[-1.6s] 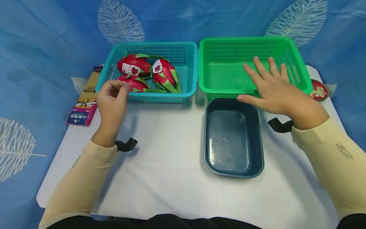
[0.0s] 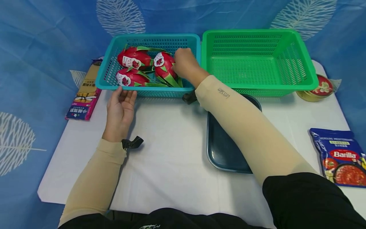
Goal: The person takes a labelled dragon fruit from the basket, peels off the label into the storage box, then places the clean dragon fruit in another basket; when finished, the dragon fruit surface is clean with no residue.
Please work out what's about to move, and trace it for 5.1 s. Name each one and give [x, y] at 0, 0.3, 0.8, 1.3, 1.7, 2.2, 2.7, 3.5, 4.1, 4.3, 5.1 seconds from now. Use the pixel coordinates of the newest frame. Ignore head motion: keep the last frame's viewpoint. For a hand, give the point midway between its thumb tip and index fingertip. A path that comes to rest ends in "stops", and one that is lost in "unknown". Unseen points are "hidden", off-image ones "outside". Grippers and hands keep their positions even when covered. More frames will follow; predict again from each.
red dragon fruit: [166, 67] [166, 68] [167, 67] [162, 61] [155, 60] [156, 90] [161, 118] [168, 122] stops
white fruit label sticker: [159, 60] [159, 60] [159, 60] [154, 51] [146, 49] [146, 81] [152, 114] [159, 119] [162, 117] [162, 116] [169, 110]
left hand: [121, 86] [121, 86] [120, 87] [120, 86] [121, 87] [121, 86] [121, 86] [132, 87] [166, 115] stops
right hand: [174, 67] [173, 67] [175, 64] [170, 51] [166, 48] [168, 73] [169, 104] [175, 110] [176, 107] [172, 109] [183, 108]

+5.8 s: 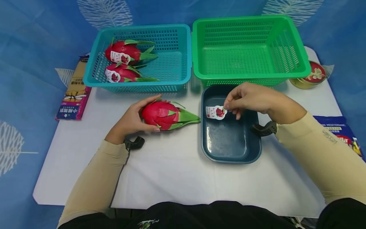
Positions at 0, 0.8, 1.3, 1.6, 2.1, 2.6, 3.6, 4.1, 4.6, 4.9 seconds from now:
red dragon fruit: [162, 116] [162, 116] [160, 113] [160, 113] [158, 112] [165, 70] [233, 56] [229, 66] stops
left hand: [161, 111] [161, 111] [160, 108] [160, 108] [156, 105] [167, 62] [239, 49] [231, 57] [229, 56] [206, 58]
right hand: [228, 108] [234, 98] [273, 77] stops

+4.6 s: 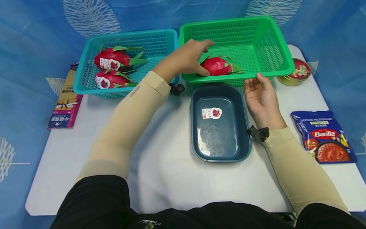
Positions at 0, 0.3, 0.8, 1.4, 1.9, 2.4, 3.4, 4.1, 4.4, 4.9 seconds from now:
red dragon fruit: [113, 81] [113, 81] [113, 81] [113, 81] [113, 81] [113, 81] [113, 81] [102, 81] stops
left hand: [214, 57] [190, 60] [113, 93] [108, 88] stops
right hand: [260, 73] [259, 73] [260, 73] [259, 73] [260, 74] [253, 85] [131, 80] [116, 81] [112, 79] [107, 81]

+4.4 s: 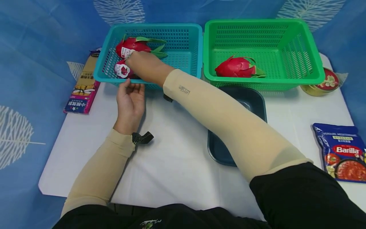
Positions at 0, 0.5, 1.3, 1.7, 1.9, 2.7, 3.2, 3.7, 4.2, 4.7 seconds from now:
red dragon fruit: [127, 70] [126, 70] [130, 70] [128, 70] [129, 69] [129, 52] [152, 90] [167, 118] [168, 123] [169, 122]
white fruit label sticker: [122, 70] [120, 68] [122, 67] [119, 68] [120, 67] [118, 43] [144, 84] [158, 114] [160, 120] [162, 118]
left hand: [129, 80] [129, 79] [129, 79] [129, 79] [128, 79] [129, 80] [131, 78] [129, 79] [130, 80] [157, 93]
right hand: [133, 70] [128, 71] [131, 64] [127, 64] [128, 62] [137, 39] [166, 76] [176, 108] [178, 115] [180, 115]

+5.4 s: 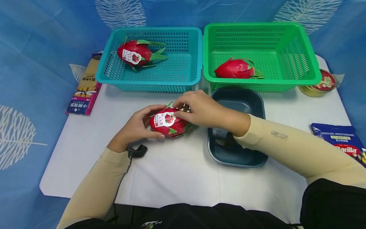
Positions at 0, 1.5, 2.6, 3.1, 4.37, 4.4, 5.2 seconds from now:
red dragon fruit: [170, 122] [172, 124] [173, 123] [174, 122] [174, 124] [174, 124] [161, 114]
white fruit label sticker: [165, 119] [167, 121] [217, 112] [230, 132] stops
left hand: [165, 121] [168, 122] [168, 123] [170, 123] [171, 124] [171, 124] [155, 110]
right hand: [175, 114] [177, 120] [228, 112] [239, 129] [289, 86] [290, 85] [289, 80]

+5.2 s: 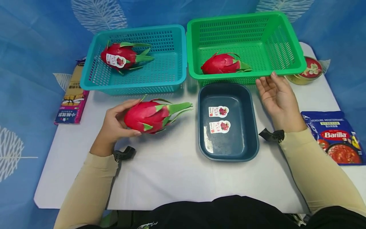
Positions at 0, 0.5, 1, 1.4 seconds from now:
red dragon fruit: [148, 117] [151, 78] [189, 30] [209, 27]
left hand: [141, 114] [139, 71] [183, 25] [205, 20]

